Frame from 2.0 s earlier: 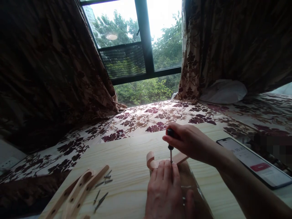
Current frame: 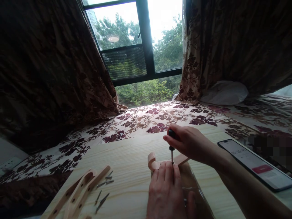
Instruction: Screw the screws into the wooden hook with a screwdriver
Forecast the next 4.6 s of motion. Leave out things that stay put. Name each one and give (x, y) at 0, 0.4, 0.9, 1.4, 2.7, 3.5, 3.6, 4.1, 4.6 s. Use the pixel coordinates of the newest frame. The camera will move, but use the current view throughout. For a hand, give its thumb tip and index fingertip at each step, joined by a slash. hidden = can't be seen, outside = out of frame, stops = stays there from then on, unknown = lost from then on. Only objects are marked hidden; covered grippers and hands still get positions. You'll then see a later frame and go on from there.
left hand: (186, 191)/(179, 166) (186, 191)/(179, 165) (186, 191)/(179, 166) (186, 192)/(179, 165) (186, 191)/(178, 166) (181, 181)/(176, 168) (185, 184)/(178, 167) (188, 191)/(178, 167) (184, 189)/(177, 166)

